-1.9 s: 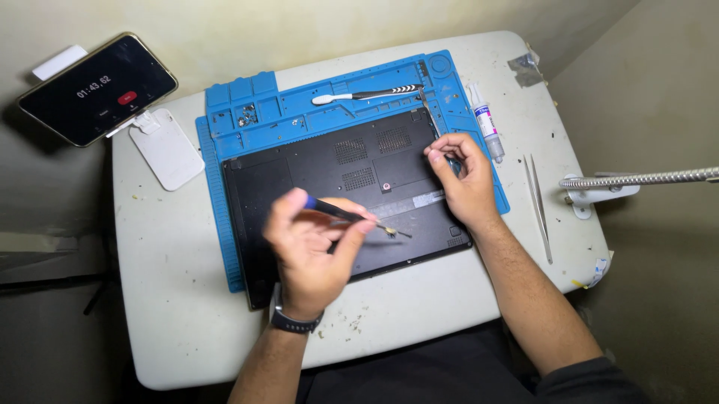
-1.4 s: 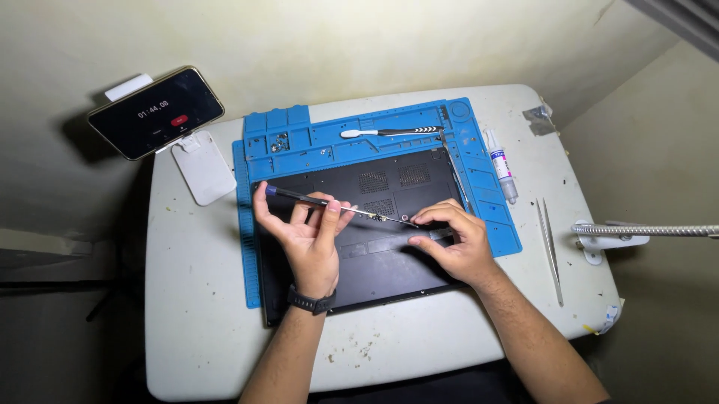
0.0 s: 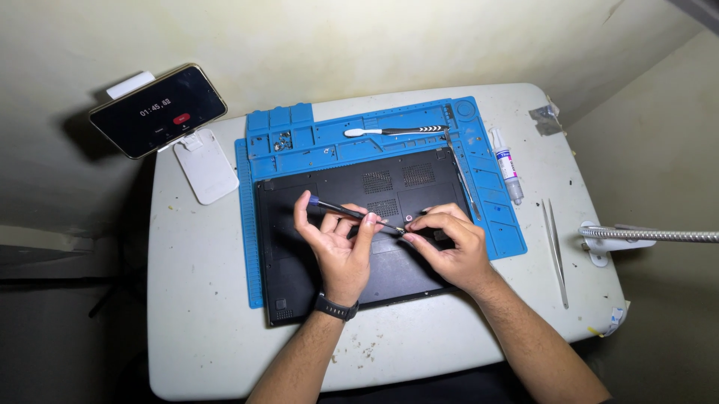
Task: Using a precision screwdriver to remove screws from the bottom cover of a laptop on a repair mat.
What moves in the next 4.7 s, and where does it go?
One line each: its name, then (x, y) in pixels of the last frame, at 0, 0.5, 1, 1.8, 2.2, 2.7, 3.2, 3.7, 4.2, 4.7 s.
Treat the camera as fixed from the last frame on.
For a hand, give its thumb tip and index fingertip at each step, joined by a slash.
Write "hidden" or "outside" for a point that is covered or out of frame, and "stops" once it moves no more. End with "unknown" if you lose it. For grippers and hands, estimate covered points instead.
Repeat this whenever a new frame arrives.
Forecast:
precision screwdriver with black handle and blue cap: (358, 215) (359, 216) (467, 245) (505, 259) (525, 266) (524, 266) hidden hidden hidden hidden
left hand: (370, 218)/(307, 192) (365, 215)/(301, 190) (466, 255)/(457, 211) (517, 273)/(558, 265) (510, 268)/(546, 256) (524, 277)/(553, 251) (518, 280)/(559, 269) (524, 277)/(564, 266) (525, 277)/(564, 262) (524, 280)/(558, 259)
right hand: (406, 232)/(411, 228) (403, 243)/(403, 220) (463, 192)/(464, 179) (458, 198)/(461, 182) (461, 198)/(467, 177) stops

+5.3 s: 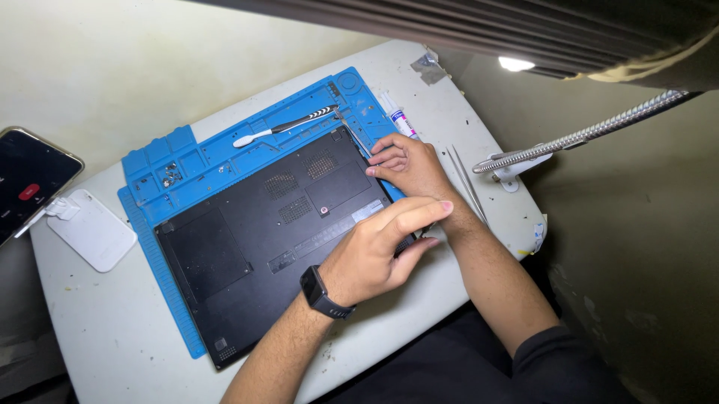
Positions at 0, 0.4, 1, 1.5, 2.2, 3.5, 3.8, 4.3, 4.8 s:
left hand: (433, 234)/(451, 204) (425, 234)/(442, 209) (426, 235)/(446, 211) (423, 237)/(446, 212) (426, 236)/(443, 207) (435, 240)/(456, 211) (427, 239)/(450, 219) stops

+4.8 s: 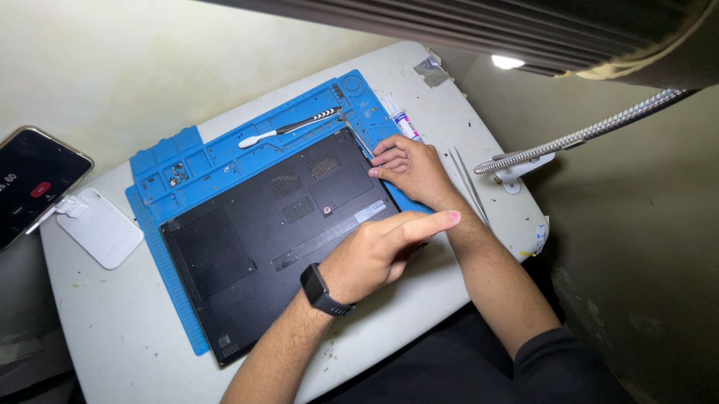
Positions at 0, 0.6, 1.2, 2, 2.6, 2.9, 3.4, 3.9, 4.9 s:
precision screwdriver with black handle and blue cap: hidden hidden hidden (271, 169) (290, 173) (298, 175) stops
left hand: (427, 239)/(452, 215) (427, 241)/(457, 217) (427, 236)/(446, 209) (263, 164)/(180, 149) (284, 187)/(207, 173) (299, 177)/(222, 159) (309, 175)/(244, 155) stops
right hand: (373, 175)/(374, 153) (374, 174)/(374, 153) (373, 175)/(375, 154) (368, 174)/(360, 158) (369, 188)/(371, 179) (358, 183)/(369, 181) (345, 184)/(357, 185) (352, 184)/(346, 171) (343, 186)/(333, 175)

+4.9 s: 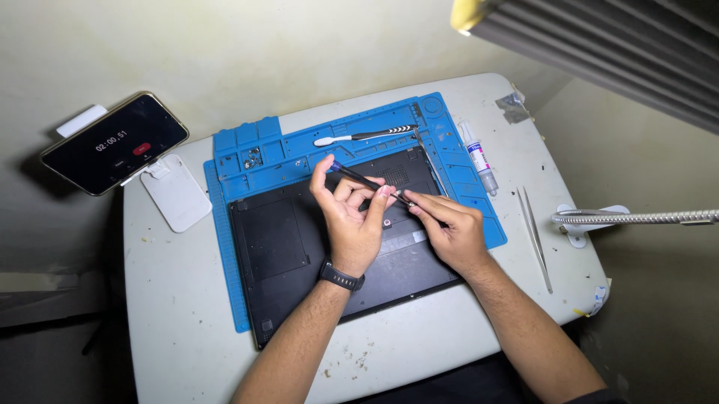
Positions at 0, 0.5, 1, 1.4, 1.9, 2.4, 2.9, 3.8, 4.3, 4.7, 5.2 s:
precision screwdriver with black handle and blue cap: (376, 187) (376, 189) (425, 200) (451, 202) (470, 207) (464, 196) (465, 202) (466, 199) (469, 201) stops
left hand: (383, 188)/(328, 157) (381, 190)/(326, 160) (424, 201)/(408, 162) (451, 207)/(456, 172) (477, 210)/(492, 183) (469, 210)/(479, 167) (473, 212)/(483, 174) (464, 205)/(478, 169) (465, 207)/(483, 171) (469, 211)/(482, 172) (470, 213)/(481, 177)
right hand: (411, 206)/(406, 194) (418, 201)/(414, 186) (466, 171)/(459, 164) (465, 172)/(460, 166) (459, 172)/(456, 171) (461, 177)/(457, 170) (464, 175)/(460, 169) (463, 177)/(459, 168) (461, 184)/(461, 170) (462, 179)/(459, 170) (459, 175)/(457, 171)

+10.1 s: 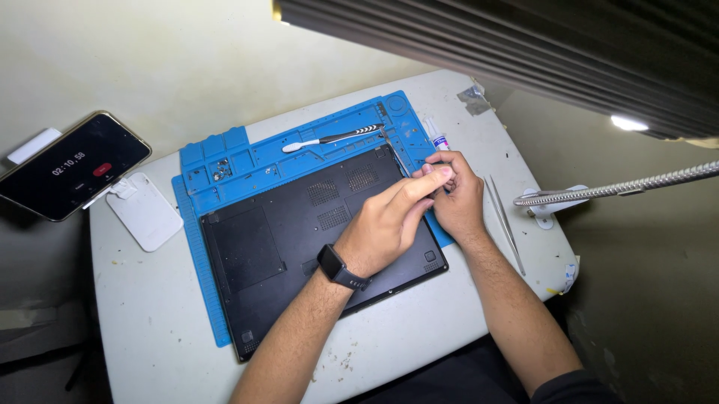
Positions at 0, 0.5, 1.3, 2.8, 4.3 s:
precision screwdriver with black handle and blue cap: hidden (409, 185) (285, 199) (279, 212) (145, 342)
left hand: (438, 198)/(453, 169) (415, 191)/(405, 155) (265, 195)/(201, 186) (285, 203)/(223, 193) (145, 347)/(73, 360)
right hand: (427, 165)/(429, 161) (431, 165)/(432, 159) (366, 215)/(367, 198) (332, 223)/(324, 216) (307, 280)/(290, 252)

